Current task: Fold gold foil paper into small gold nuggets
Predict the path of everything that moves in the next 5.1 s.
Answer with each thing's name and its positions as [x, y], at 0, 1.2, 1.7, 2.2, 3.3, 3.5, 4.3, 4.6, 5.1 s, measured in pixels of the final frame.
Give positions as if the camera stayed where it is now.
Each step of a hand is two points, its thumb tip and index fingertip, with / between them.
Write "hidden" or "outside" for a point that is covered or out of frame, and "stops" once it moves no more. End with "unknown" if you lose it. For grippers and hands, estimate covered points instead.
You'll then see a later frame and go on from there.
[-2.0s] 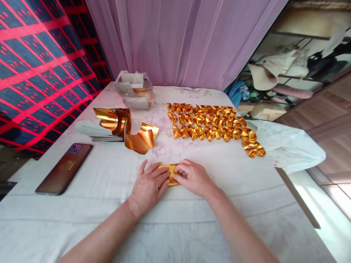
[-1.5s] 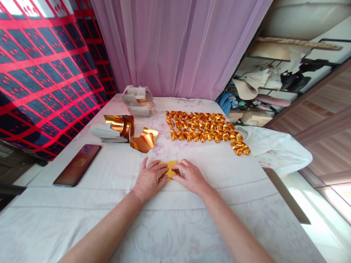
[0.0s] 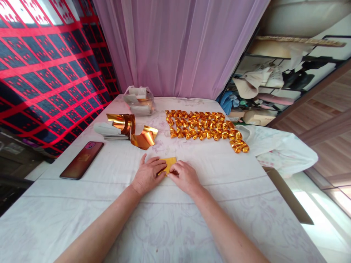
left hand: [164, 172]/[168, 167] [160, 174]/[167, 167] [157, 176]/[162, 167] [159, 175]/[160, 170] [158, 174]/[161, 170] [161, 176]/[161, 172] [162, 173]/[159, 178] [162, 172]/[162, 174] [165, 174]/[165, 169]
right hand: [170, 173]/[171, 174] [176, 173]/[170, 172] [176, 173]/[170, 172] [166, 173]/[171, 172] [179, 175]/[174, 171] [177, 175]/[174, 173] stops

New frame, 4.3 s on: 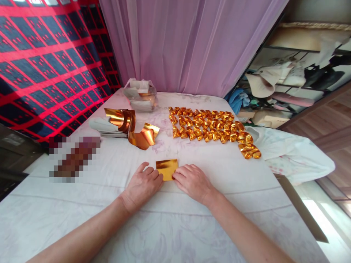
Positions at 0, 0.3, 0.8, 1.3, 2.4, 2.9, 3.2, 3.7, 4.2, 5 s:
left hand: [161, 177]/[158, 182] [162, 176]/[162, 178] [165, 179]/[165, 172] [165, 176]/[165, 171] [160, 171]/[157, 173] stops
right hand: [176, 178]/[175, 179] [176, 178]/[172, 174] [176, 179]/[173, 173] [176, 177]/[174, 173] [177, 171]/[178, 174] [178, 169]/[179, 173] stops

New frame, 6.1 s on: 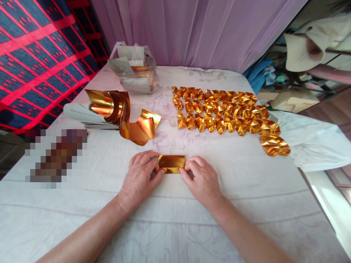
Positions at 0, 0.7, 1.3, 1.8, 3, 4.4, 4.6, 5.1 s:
left hand: [160, 169]/[157, 174] [160, 170]/[157, 174] [160, 169]/[157, 174] [160, 170]/[157, 174] [160, 169]/[157, 174] [165, 183]/[170, 173] stops
right hand: [184, 167]/[186, 173] [184, 167]/[186, 172] [183, 167]/[183, 170] [181, 169]/[183, 172] [173, 169]/[176, 171] [182, 180]/[172, 170] [181, 181]/[172, 172] [187, 180]/[178, 174]

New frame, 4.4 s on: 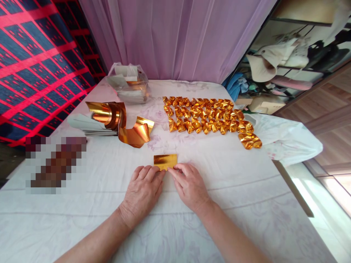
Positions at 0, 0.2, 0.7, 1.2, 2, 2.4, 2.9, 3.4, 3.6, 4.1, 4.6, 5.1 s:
left hand: [161, 180]/[165, 171] [160, 180]/[165, 171] [160, 180]/[165, 171] [160, 180]/[165, 171] [161, 181]/[168, 170] [161, 181]/[168, 171] [162, 181]/[168, 172] [161, 181]/[168, 171] [161, 181]/[167, 171] [155, 180]/[161, 173] [149, 178]/[155, 174] [149, 177]/[153, 174]
right hand: [176, 177]/[167, 168] [176, 178]/[166, 170] [180, 176]/[172, 172] [184, 175]/[176, 171] [181, 176]/[171, 170] [177, 177]/[169, 170] [185, 175]/[177, 173] [175, 164]/[172, 165] [174, 166]/[170, 169] [173, 166]/[169, 170] [173, 167]/[169, 170] [163, 168]/[167, 168]

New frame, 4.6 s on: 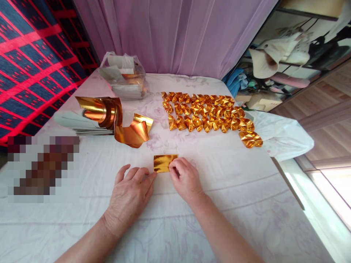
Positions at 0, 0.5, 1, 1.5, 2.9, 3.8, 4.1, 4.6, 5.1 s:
right hand: [174, 167]/[170, 170] [164, 168]/[167, 168] [168, 168]/[168, 169] [168, 168]/[168, 169] [166, 170]/[167, 170] [167, 169]/[166, 169] stops

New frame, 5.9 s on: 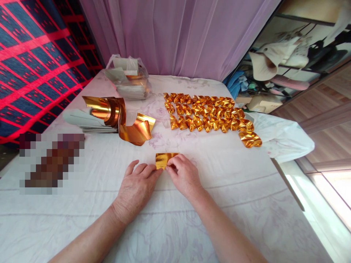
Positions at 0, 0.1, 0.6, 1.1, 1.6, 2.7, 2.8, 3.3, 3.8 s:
left hand: [152, 176]/[162, 171] [153, 176]/[162, 171] [152, 175]/[160, 172] [151, 175]/[157, 170] [156, 174]/[158, 165] [154, 172]/[156, 170] [153, 172]/[156, 170] [153, 171]/[155, 169] [152, 171]/[154, 172]
right hand: [169, 167]/[168, 168] [169, 167]/[168, 168] [171, 166]/[169, 168] [176, 164]/[171, 164] [175, 171]/[170, 166] [177, 164]/[178, 161] [177, 165]/[178, 164] [177, 164]/[175, 165] [179, 164]/[175, 163]

